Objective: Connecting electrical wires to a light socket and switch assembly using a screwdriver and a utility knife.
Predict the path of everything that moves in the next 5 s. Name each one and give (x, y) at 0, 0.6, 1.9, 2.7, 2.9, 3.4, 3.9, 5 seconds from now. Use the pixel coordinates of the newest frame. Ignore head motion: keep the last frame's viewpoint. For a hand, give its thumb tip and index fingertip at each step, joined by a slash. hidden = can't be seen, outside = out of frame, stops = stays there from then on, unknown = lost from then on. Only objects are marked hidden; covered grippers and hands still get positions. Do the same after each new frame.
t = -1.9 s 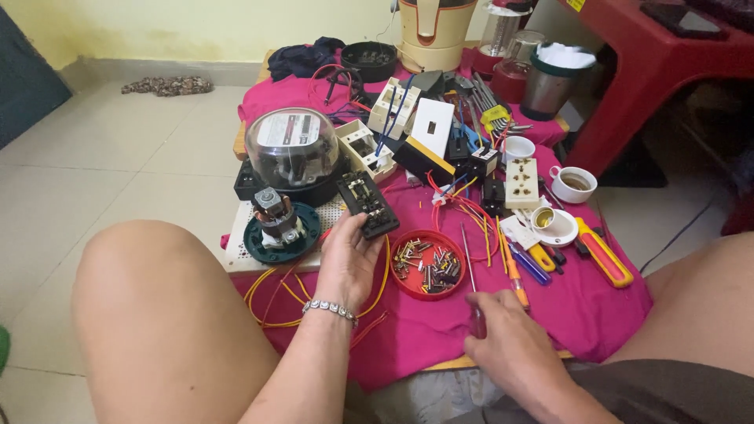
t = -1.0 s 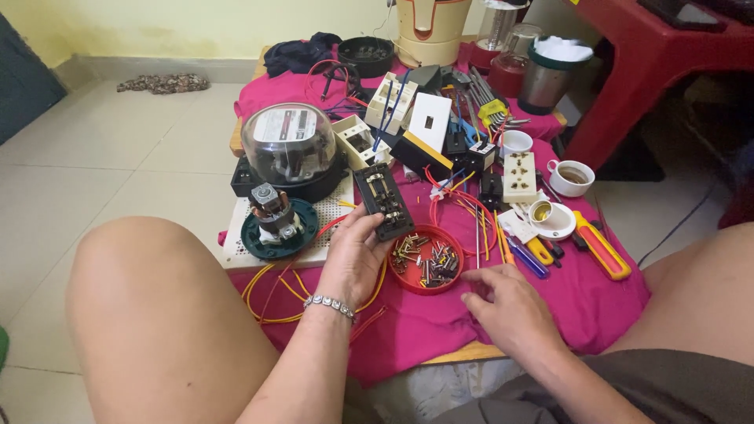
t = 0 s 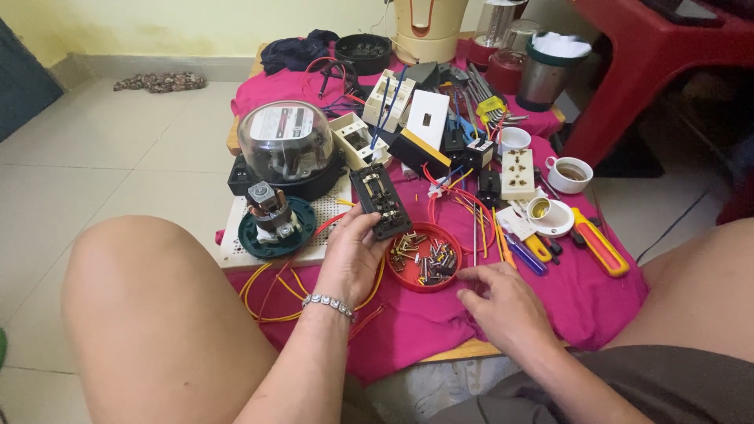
black switch block with metal terminals: (381, 200) (384, 201) (530, 146) (513, 159) stops
small white plug with red wire: (437, 187) (437, 187) (437, 187) (437, 187) (437, 187) (428, 187) (410, 185) (400, 208)
left hand: (372, 218)/(370, 204) (376, 219)/(379, 204) (365, 203)/(371, 203) (362, 205)/(370, 208) (362, 207)/(371, 208) (371, 210)/(380, 211) (373, 211)/(376, 200) (402, 220)/(379, 187)
right hand: (466, 294)/(465, 280) (467, 292)/(462, 281) (545, 159)/(545, 156) (469, 194)/(466, 194) (435, 208)/(438, 212) (430, 203)/(439, 210) (444, 198)/(441, 198) (442, 226)/(433, 222)

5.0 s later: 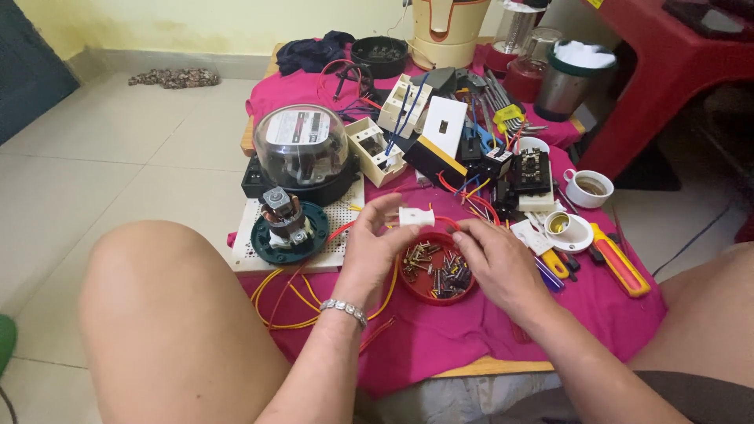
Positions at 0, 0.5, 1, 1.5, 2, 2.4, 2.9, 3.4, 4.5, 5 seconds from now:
long screwdriver with red handle: (490, 274) (490, 274) (490, 274) (490, 274) (490, 274) (490, 274) (490, 274) (515, 288) (552, 228) (531, 277)
small white plug with red wire: (416, 217) (412, 207) (409, 219) (410, 216) (412, 225) (399, 227) (401, 229) (374, 222) (407, 244) (405, 233)
round red dish of screws: (437, 267) (437, 267) (437, 267) (437, 267) (437, 267) (444, 274) (458, 289) stops
left hand: (420, 232)/(397, 196) (407, 224)/(392, 190) (392, 210)/(398, 227) (406, 219)/(400, 212) (425, 240)/(413, 215) (405, 242)/(401, 218) (404, 246)/(401, 222) (377, 235)/(373, 213) (394, 255)/(407, 238) (404, 244)/(391, 227)
right hand: (460, 239)/(451, 234) (465, 254)/(465, 240) (474, 230)/(473, 228) (472, 244)/(473, 238) (467, 256)/(477, 211) (480, 274)/(465, 226) (531, 285)/(529, 278) (507, 297)/(518, 286) (550, 228)/(554, 225) (520, 288)/(519, 271)

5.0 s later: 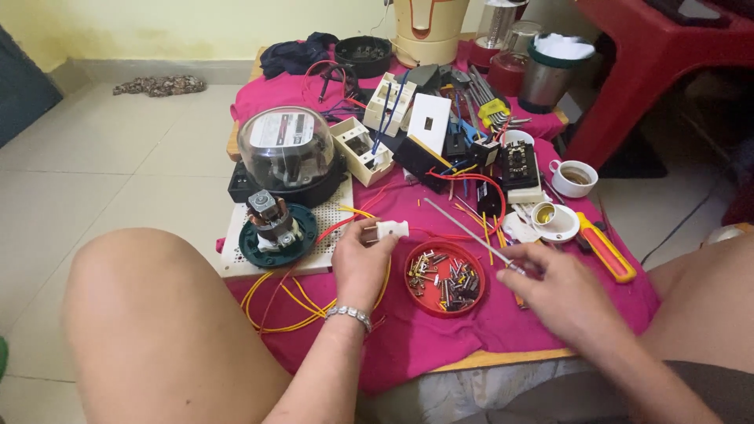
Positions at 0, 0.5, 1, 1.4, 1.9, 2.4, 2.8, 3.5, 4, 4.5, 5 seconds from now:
long screwdriver with red handle: (509, 263) (476, 281) (470, 284) (471, 286) (475, 279) (474, 284) (475, 289) (476, 304) (476, 298) (476, 301) (483, 308)
left hand: (391, 240)/(378, 224) (396, 236)/(391, 222) (402, 247)/(393, 234) (389, 242)/(383, 233) (389, 234)/(378, 226) (398, 242)/(392, 233) stops
right hand: (505, 277)/(504, 261) (476, 299)/(469, 279) (472, 302)/(465, 283) (472, 302)/(466, 285) (477, 291)/(470, 283) (462, 302)/(460, 287) (466, 305)/(464, 289) (466, 318)/(461, 292) stops

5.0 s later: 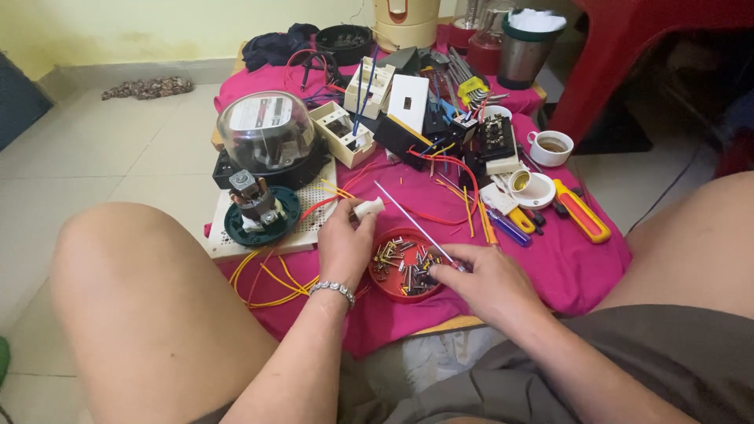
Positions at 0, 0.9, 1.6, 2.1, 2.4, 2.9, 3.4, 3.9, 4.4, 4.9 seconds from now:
long screwdriver with red handle: (448, 258) (451, 271) (447, 275) (446, 274) (446, 276) (449, 278) (449, 276) (446, 285) (451, 286) (446, 290)
left hand: (374, 218)/(367, 205) (364, 220)/(355, 210) (367, 226)/(360, 214) (369, 221)/(360, 209) (368, 217)/(359, 207) (372, 216)/(364, 207) (372, 215)/(366, 207) (371, 215)/(365, 206) (376, 223)/(368, 210) (367, 235)/(364, 220)
right hand: (435, 274)/(434, 255) (456, 286)/(446, 266) (451, 286)/(438, 271) (463, 271)/(438, 266) (462, 271)/(449, 282) (463, 276)/(436, 264) (451, 293)/(442, 264) (452, 297)/(444, 291) (456, 282)/(438, 300) (449, 289)/(434, 307)

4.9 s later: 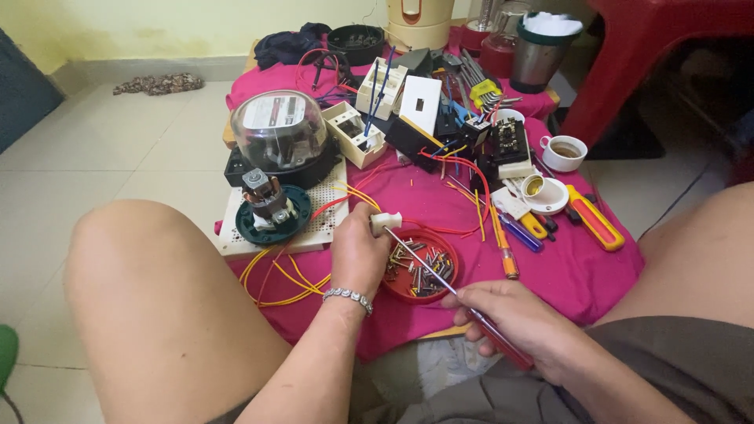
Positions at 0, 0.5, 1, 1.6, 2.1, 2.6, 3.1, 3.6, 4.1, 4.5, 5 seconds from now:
long screwdriver with red handle: (458, 296) (458, 292) (459, 291) (462, 287) (463, 282) (460, 283) (460, 274) (454, 272) stops
right hand: (462, 294)/(446, 312) (458, 291)/(444, 303) (459, 294)/(454, 305) (464, 291)/(457, 288) (465, 286)/(464, 285) (455, 288)/(457, 281) (454, 274)/(450, 281) (454, 267)/(448, 272) (454, 269)/(452, 267) (451, 274)/(449, 265) (449, 273)/(445, 261)

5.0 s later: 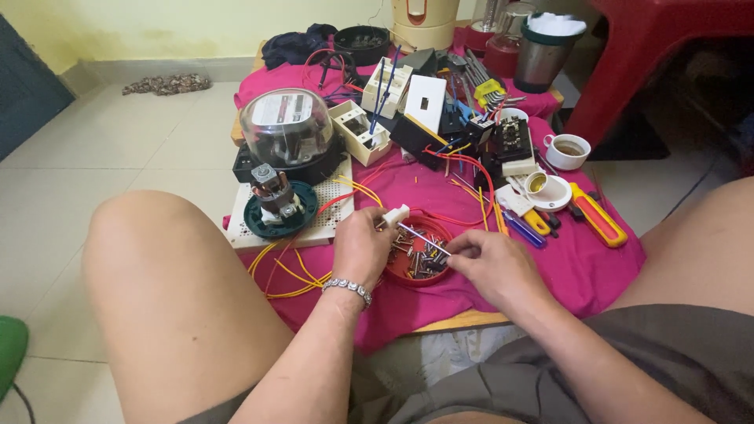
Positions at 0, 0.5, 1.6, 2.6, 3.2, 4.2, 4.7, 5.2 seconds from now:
long screwdriver with red handle: (459, 261) (458, 260) (458, 264) (460, 266) (462, 263) (463, 259) (474, 252) (491, 256)
small white plug with red wire: (396, 216) (398, 215) (397, 219) (397, 218) (398, 218) (394, 213) (392, 217) (382, 208)
left hand: (392, 236)/(387, 218) (393, 236)/(389, 216) (386, 234)/(392, 219) (385, 235)/(390, 218) (386, 233)/(392, 217) (391, 228)/(389, 212) (398, 227)/(386, 220) (375, 191)/(367, 202)
right hand: (452, 266)/(448, 254) (449, 262)/(446, 253) (451, 271)/(444, 259) (453, 271)/(445, 262) (456, 265)/(450, 260) (460, 258)/(455, 252) (472, 253)/(461, 236) (484, 241)/(474, 225)

